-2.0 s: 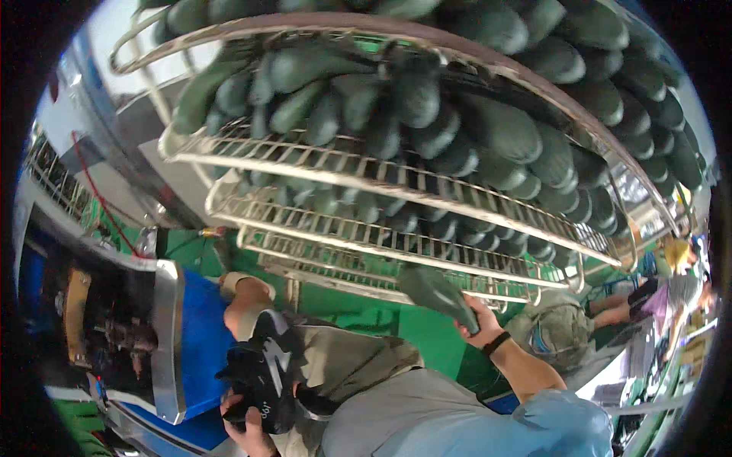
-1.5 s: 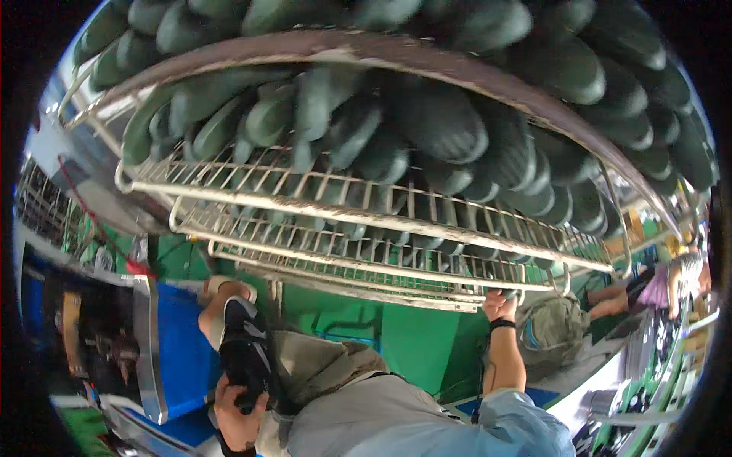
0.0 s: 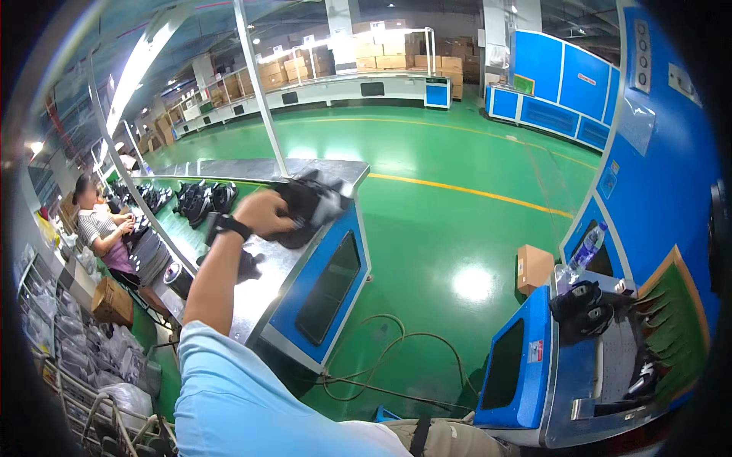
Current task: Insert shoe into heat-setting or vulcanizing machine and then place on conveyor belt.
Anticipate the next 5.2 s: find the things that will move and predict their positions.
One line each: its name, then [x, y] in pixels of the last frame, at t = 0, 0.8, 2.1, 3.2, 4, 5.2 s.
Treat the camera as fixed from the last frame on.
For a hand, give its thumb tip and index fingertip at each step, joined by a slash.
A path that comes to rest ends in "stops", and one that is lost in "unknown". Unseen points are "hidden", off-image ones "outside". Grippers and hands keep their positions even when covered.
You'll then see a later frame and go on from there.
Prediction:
black and white sneaker: [644, 377] [644, 377] outside hidden hidden outside
left hand: [288, 222]/[277, 212] [648, 363]/[634, 352] outside outside outside outside

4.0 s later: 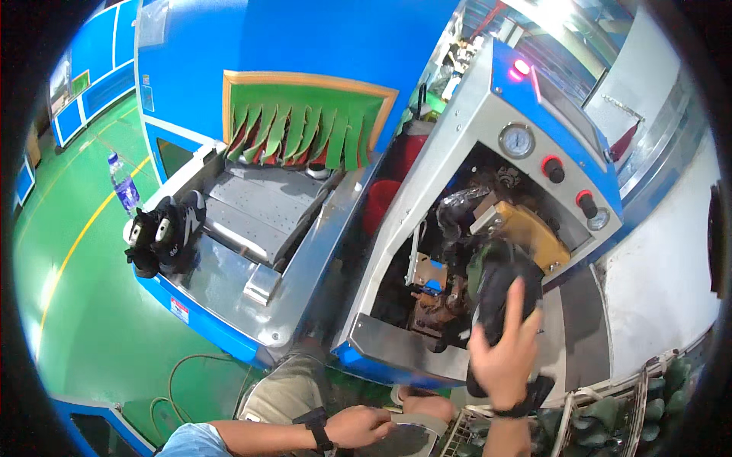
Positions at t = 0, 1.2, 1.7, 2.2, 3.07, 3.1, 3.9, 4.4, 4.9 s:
black and white sneaker: [503, 308] [334, 423] [331, 435] [231, 259] stops
green shoe last: [480, 265] [435, 436] [468, 438] hidden hidden hidden hidden hidden hidden
black and white sneaker: hidden hidden hidden [282, 174] [270, 168] [268, 161] [398, 440] [494, 408] [525, 347]
green shoe last: hidden hidden hidden hidden hidden hidden [372, 426] [447, 439] [489, 306]
left hand: [395, 427]/[389, 426] [314, 394]/[318, 392] [301, 421]/[300, 406] [207, 296]/[194, 291] [255, 180]/[264, 156] [253, 178]/[262, 153] outside/[369, 440] outside [417, 400]/[417, 405]
right hand: [484, 330]/[519, 286] outside/[452, 455] [468, 441]/[480, 447] [476, 436]/[477, 436] [441, 423]/[452, 417] [440, 421]/[452, 415] [420, 450]/[425, 403] [530, 430]/[511, 369] [538, 325]/[560, 288]

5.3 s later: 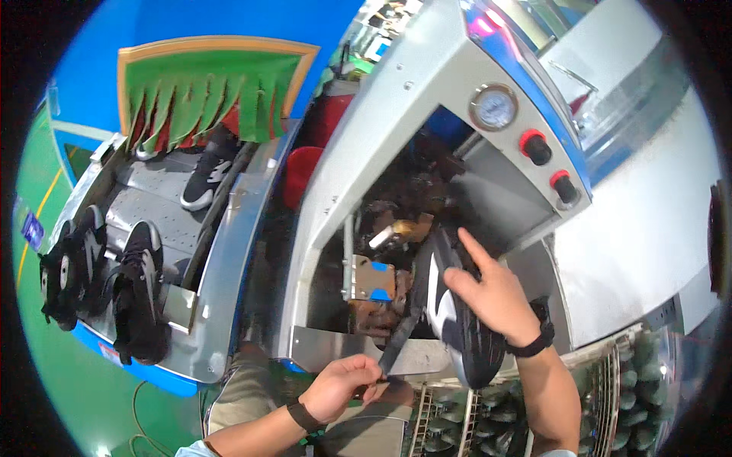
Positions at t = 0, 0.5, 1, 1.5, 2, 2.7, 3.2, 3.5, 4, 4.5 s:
black and white sneaker: [140, 294] [140, 294] [140, 294] [140, 294] [140, 294] [140, 294] [140, 294] [140, 294] [123, 312] hidden
black and white sneaker: [460, 306] [458, 298] [467, 397] outside [352, 456] outside outside [201, 335] [139, 374] hidden
green shoe last: [457, 308] [461, 308] [464, 308] [468, 316] [420, 313] [415, 428] hidden hidden hidden hidden
left hand: [378, 369]/[381, 378] [386, 375]/[387, 384] [399, 440]/[412, 411] [319, 445]/[318, 430] [321, 444]/[318, 438] [291, 452]/[286, 438] outside [168, 411]/[148, 389] [143, 380]/[121, 364] unknown
right hand: [452, 283]/[465, 237] [460, 269]/[493, 221] [439, 435]/[474, 412] [475, 352]/[463, 307] [449, 384]/[429, 358] outside/[429, 438] [416, 432]/[432, 428] [446, 437]/[447, 433] [411, 402]/[402, 395] [372, 410]/[364, 400]

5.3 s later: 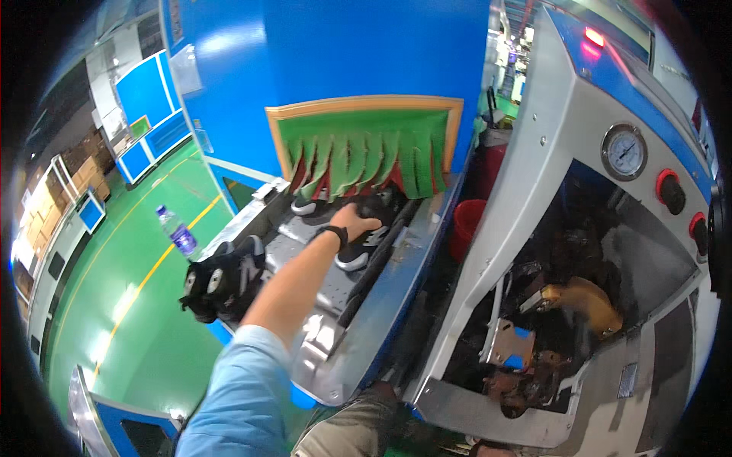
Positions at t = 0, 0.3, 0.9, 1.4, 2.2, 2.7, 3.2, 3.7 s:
black and white sneaker: [368, 232] [356, 221] outside outside [588, 375] [600, 374] outside outside
green shoe last: hidden hidden [436, 454] [517, 443] [548, 386] [568, 332] [565, 405] [573, 430]
left hand: [377, 223]/[361, 212] [362, 239]/[343, 219] outside outside outside outside outside outside
right hand: outside outside outside outside [575, 330]/[602, 281] [599, 353]/[653, 282] outside outside/[569, 429]

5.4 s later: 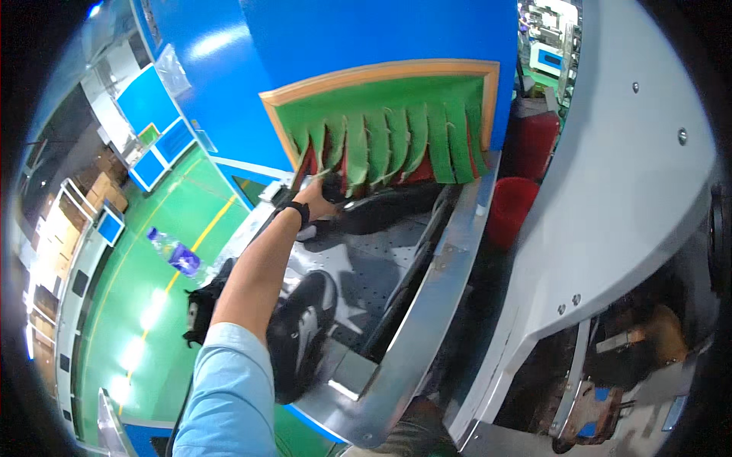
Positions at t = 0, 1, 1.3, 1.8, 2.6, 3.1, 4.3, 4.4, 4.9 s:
black and white sneaker: [323, 206] outside outside hidden [641, 447] hidden outside outside outside
left hand: [335, 210]/[327, 177] outside outside outside outside unknown

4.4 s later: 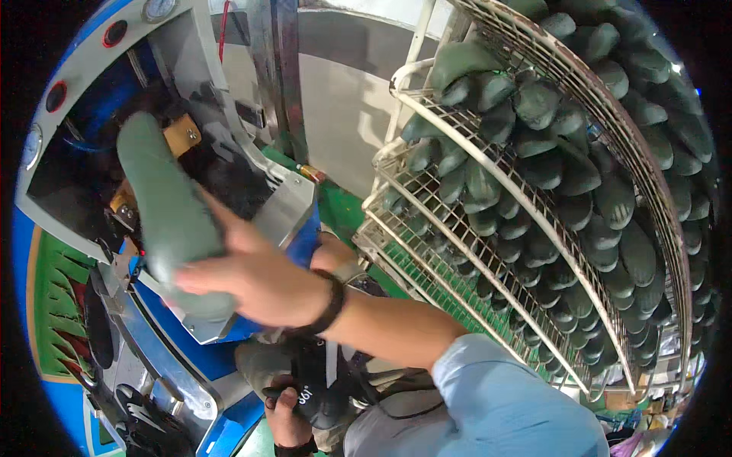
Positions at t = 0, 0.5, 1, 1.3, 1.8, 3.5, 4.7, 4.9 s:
black and white sneaker: [324, 383] [352, 371] [341, 391] [337, 387] [192, 412] hidden hidden hidden
green shoe last: [172, 217] [477, 301] [477, 302] [485, 302] hidden hidden hidden hidden
black and white sneaker: [98, 326] [98, 326] [98, 326] [98, 326] [98, 326] [96, 324] [327, 316] [330, 313]
left hand: [289, 393]/[288, 378] [325, 419]/[308, 406] [317, 434]/[305, 419] [309, 427]/[297, 406] outside [104, 340]/[93, 349] [321, 335]/[305, 326] [318, 339]/[302, 346]
right hand: [183, 287]/[174, 198] [468, 324]/[485, 295] [471, 332]/[491, 305] [480, 313]/[499, 294] [474, 270]/[472, 263] [349, 268]/[349, 262] [334, 357]/[334, 278] [344, 358]/[347, 281]

